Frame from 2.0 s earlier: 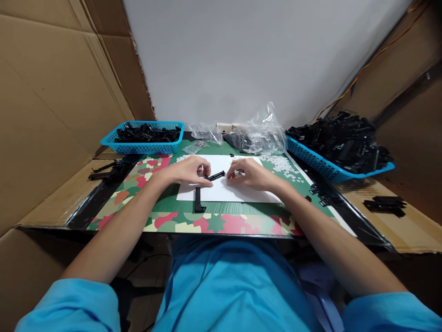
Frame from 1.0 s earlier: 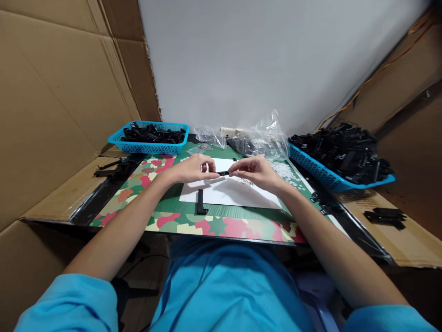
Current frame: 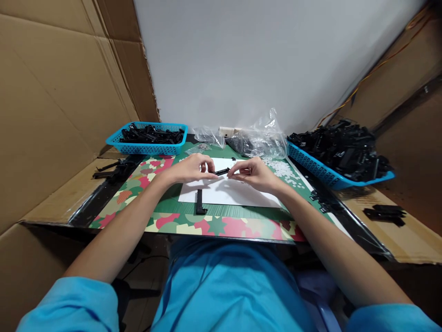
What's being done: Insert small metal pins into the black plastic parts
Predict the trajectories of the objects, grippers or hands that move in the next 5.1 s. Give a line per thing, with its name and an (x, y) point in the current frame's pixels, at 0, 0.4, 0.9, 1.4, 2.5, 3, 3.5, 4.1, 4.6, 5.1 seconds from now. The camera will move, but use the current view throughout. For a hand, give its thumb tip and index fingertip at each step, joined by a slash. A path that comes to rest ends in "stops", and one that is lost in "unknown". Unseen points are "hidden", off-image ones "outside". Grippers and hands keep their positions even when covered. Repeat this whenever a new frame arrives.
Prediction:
black plastic lever part: (222, 172) (219, 174) (218, 172) (222, 153) (225, 161) (226, 161) (226, 162) (227, 160) stops
left hand: (218, 179)/(213, 175) (217, 180)/(213, 179) (215, 177)/(213, 178) (222, 167)/(217, 162) (224, 177)/(224, 168) (224, 177)/(225, 167) (224, 175)/(223, 168) (227, 177)/(222, 167) stops
right hand: (231, 175)/(228, 177) (230, 175)/(229, 175) (230, 170)/(229, 173) (234, 163)/(234, 163) (232, 169)/(230, 169) (231, 169)/(230, 169) (228, 174)/(229, 172) (229, 170)/(229, 170) (231, 168)/(231, 170) (232, 168)/(233, 169)

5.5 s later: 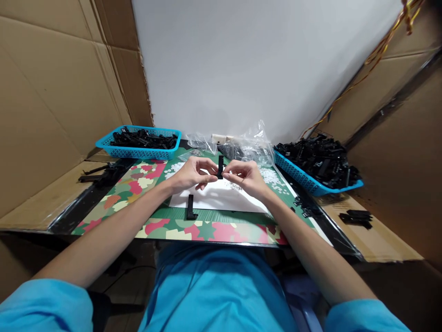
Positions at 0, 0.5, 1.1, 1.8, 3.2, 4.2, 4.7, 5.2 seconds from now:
left hand: (218, 182)/(217, 172) (218, 183)/(216, 173) (220, 184)/(216, 174) (221, 181)/(216, 172) (222, 176)/(220, 169) stops
right hand: (223, 177)/(225, 177) (222, 177)/(225, 177) (222, 179)/(225, 180) (224, 176)/(226, 173) (226, 173)/(229, 175) (225, 173)/(228, 173) (228, 168)/(228, 168) (229, 170)/(228, 171)

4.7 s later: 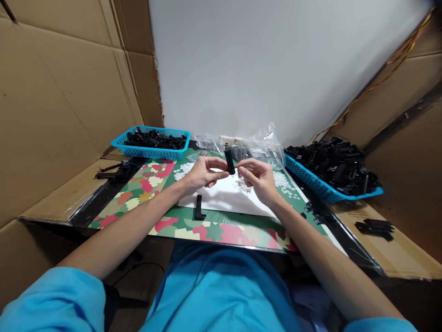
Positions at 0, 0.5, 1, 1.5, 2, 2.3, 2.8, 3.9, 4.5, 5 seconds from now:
black plastic lever part: (230, 161) (231, 162) (238, 171) (242, 169) (234, 167) (233, 170) (234, 170) (235, 169) (230, 171) (232, 173)
left hand: (231, 174)/(228, 168) (232, 176)/(228, 170) (233, 181)/(234, 178) (235, 176)/(236, 171) (227, 174)/(229, 169) (225, 176)/(229, 173) (227, 179)/(229, 176) (228, 179)/(227, 180) (226, 180)/(226, 178) (225, 181)/(225, 180)
right hand: (238, 169)/(238, 170) (239, 171)/(238, 172) (245, 165)/(239, 152) (247, 165)/(246, 165) (242, 166)/(240, 163) (234, 173)/(230, 173) (234, 176)/(232, 178) (234, 176)/(235, 181) (233, 175)/(231, 176) (233, 180)/(230, 182)

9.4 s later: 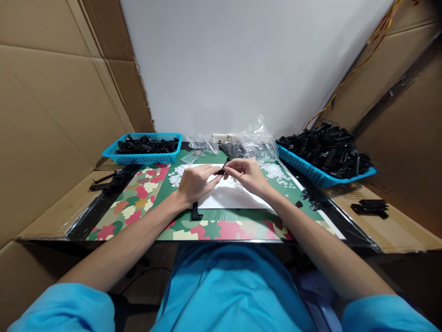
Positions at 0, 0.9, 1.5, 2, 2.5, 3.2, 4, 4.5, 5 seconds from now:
right hand: (224, 168)/(223, 172) (225, 164)/(227, 167) (226, 164)/(226, 164) (226, 166)/(226, 167) (230, 168)/(229, 169) (230, 168)/(227, 171) (229, 169)/(226, 174) stops

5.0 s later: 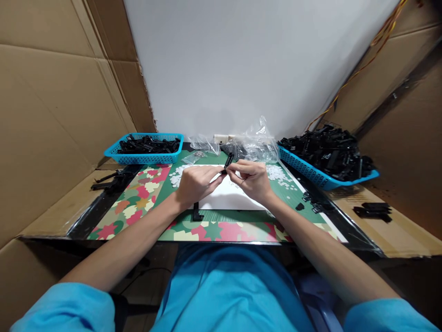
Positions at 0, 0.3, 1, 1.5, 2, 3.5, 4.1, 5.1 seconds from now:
black plastic lever part: (228, 162) (228, 162) (226, 165) (228, 168) (228, 168) (227, 167) (223, 168) (221, 169)
right hand: (229, 170)/(227, 175) (229, 170)/(226, 175) (231, 172)/(226, 173) (232, 176)/(225, 176) (232, 179)/(227, 180) (230, 178)/(228, 181) (238, 171)/(234, 172) (237, 184)/(236, 185)

